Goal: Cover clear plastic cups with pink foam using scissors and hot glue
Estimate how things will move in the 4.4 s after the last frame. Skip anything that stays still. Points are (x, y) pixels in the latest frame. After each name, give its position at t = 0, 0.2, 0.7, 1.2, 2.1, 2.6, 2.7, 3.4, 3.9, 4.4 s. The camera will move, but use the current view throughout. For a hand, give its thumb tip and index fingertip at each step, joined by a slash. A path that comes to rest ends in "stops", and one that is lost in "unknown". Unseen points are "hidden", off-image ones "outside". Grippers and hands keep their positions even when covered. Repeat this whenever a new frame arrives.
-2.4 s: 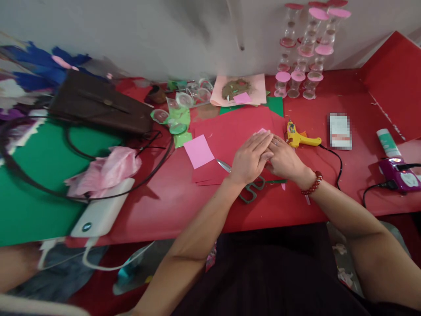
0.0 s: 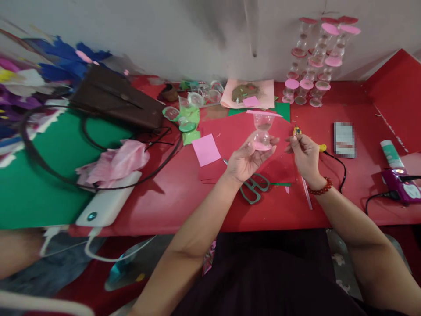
clear plastic cup hourglass with pink foam ends: (262, 130) (256, 131) (248, 123) (220, 116) (232, 113) (240, 115) (239, 116) (225, 109) (250, 120) (247, 119)
left hand: (254, 136)/(271, 133) (262, 140)/(268, 126) (259, 143)/(242, 118) (211, 117)/(228, 110) (216, 119)/(234, 117) (221, 120)/(230, 116) (223, 120)/(228, 115) (216, 116)/(228, 109) (231, 121)/(247, 125) (230, 123)/(253, 123)
right hand: (291, 134)/(286, 143) (288, 137)/(284, 145) (282, 142)/(279, 150) (279, 144)/(278, 152) (276, 146)/(276, 151) (275, 147)/(275, 154) stops

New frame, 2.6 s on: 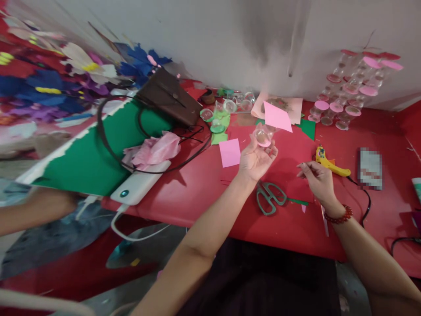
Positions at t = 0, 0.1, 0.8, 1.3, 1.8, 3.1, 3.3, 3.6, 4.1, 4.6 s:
clear plastic cup hourglass with pink foam ends: (270, 128) (270, 129) (260, 121) (278, 134) (276, 132) (260, 127) (265, 123) (277, 125) (276, 127) (270, 125)
left hand: (254, 130)/(261, 127) (256, 130)/(259, 126) (252, 126)/(262, 121) (261, 132)/(274, 138) (260, 133)/(280, 137) (245, 130)/(266, 126) (251, 129)/(268, 128) (268, 134)/(264, 125) (268, 137)/(261, 125) (260, 132)/(261, 128)

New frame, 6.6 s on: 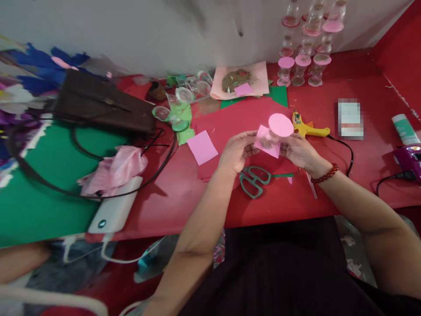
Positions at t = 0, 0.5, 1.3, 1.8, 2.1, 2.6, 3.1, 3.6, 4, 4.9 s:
clear plastic cup hourglass with pink foam ends: (274, 134) (267, 134) (269, 135) (269, 134) (268, 134) (266, 138) (267, 138) (267, 143) (267, 147) (272, 134)
left hand: (258, 138)/(258, 134) (259, 140)/(259, 138) (262, 145)/(263, 138) (263, 147)/(261, 136) (263, 148)/(262, 136) (262, 151)/(264, 141) (261, 142)/(261, 137) (264, 142)/(262, 134) (263, 143)/(261, 134) (265, 140)/(265, 136)
right hand: (272, 137)/(276, 137) (271, 138)/(277, 139) (268, 136)/(277, 139) (268, 140)/(275, 141) (266, 145)/(273, 141) (269, 142)/(275, 142) (267, 140)/(276, 144) (268, 143)/(281, 150) (270, 145)/(276, 149) (273, 134)/(280, 141)

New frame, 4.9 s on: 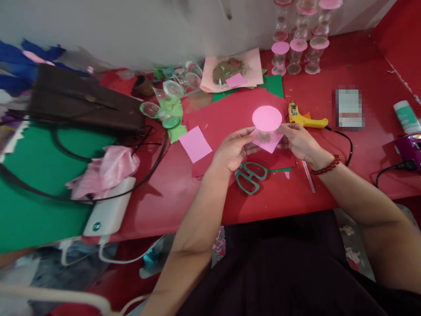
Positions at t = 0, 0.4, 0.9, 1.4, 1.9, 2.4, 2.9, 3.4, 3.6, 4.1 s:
clear plastic cup hourglass with pink foam ends: (267, 127) (258, 126) (259, 123) (230, 107) (201, 101) (222, 104) (233, 102) (237, 104) stops
scissors with gray-green handles: (245, 173) (245, 173) (245, 173) (243, 171) (256, 158) (271, 135) stops
left hand: (260, 134)/(260, 130) (252, 132)/(251, 129) (254, 126)/(253, 119) (234, 125)/(222, 102) (213, 119)/(196, 97) (229, 121)/(212, 102) (240, 120)/(226, 105) (245, 121)/(229, 108) stops
right hand: (268, 127)/(276, 134) (267, 128)/(275, 132) (266, 128)/(274, 132) (248, 171)/(249, 168) (258, 167)/(252, 155) (267, 137)/(264, 139) (268, 130)/(266, 139) (268, 129)/(269, 139) (268, 128)/(269, 138) (264, 128)/(268, 140)

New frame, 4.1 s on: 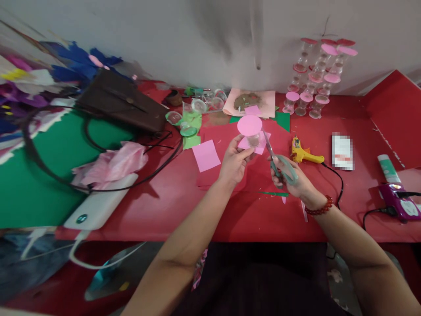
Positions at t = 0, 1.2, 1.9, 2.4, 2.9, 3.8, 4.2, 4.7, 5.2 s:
clear plastic cup hourglass with pink foam ends: (252, 133) (246, 136) (249, 139) (250, 139) (250, 139) (243, 140) (241, 142) (241, 140) (248, 144)
left hand: (256, 147)/(246, 134) (249, 149)/(242, 135) (250, 151)/(244, 131) (251, 153)/(247, 142) (249, 152)/(247, 140) (241, 151)/(237, 129) (238, 148)/(234, 130) (239, 144)/(233, 131) (244, 145)/(238, 141)
right hand: (273, 157)/(273, 165) (266, 164)/(267, 164) (271, 160)/(274, 165) (272, 159)/(276, 164) (271, 160)/(274, 165) (267, 165)/(268, 166) (265, 167)/(267, 167) (262, 170)/(266, 168) (269, 162)/(270, 164)

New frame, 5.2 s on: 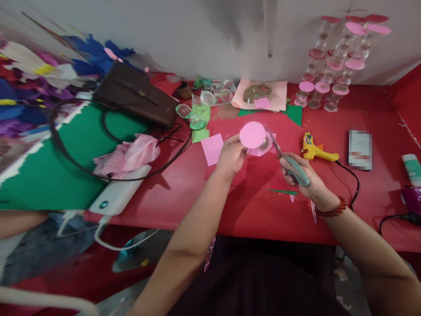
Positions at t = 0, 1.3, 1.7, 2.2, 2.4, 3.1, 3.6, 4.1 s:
clear plastic cup hourglass with pink foam ends: (257, 139) (252, 137) (250, 136) (259, 129) (258, 129) (255, 128) (254, 130) (261, 136)
left hand: (252, 139)/(247, 135) (251, 139)/(245, 123) (251, 138)/(242, 124) (256, 144)/(253, 132) (263, 147)/(258, 132) (260, 145)/(254, 134) (259, 145)/(253, 135) (265, 150)/(260, 140)

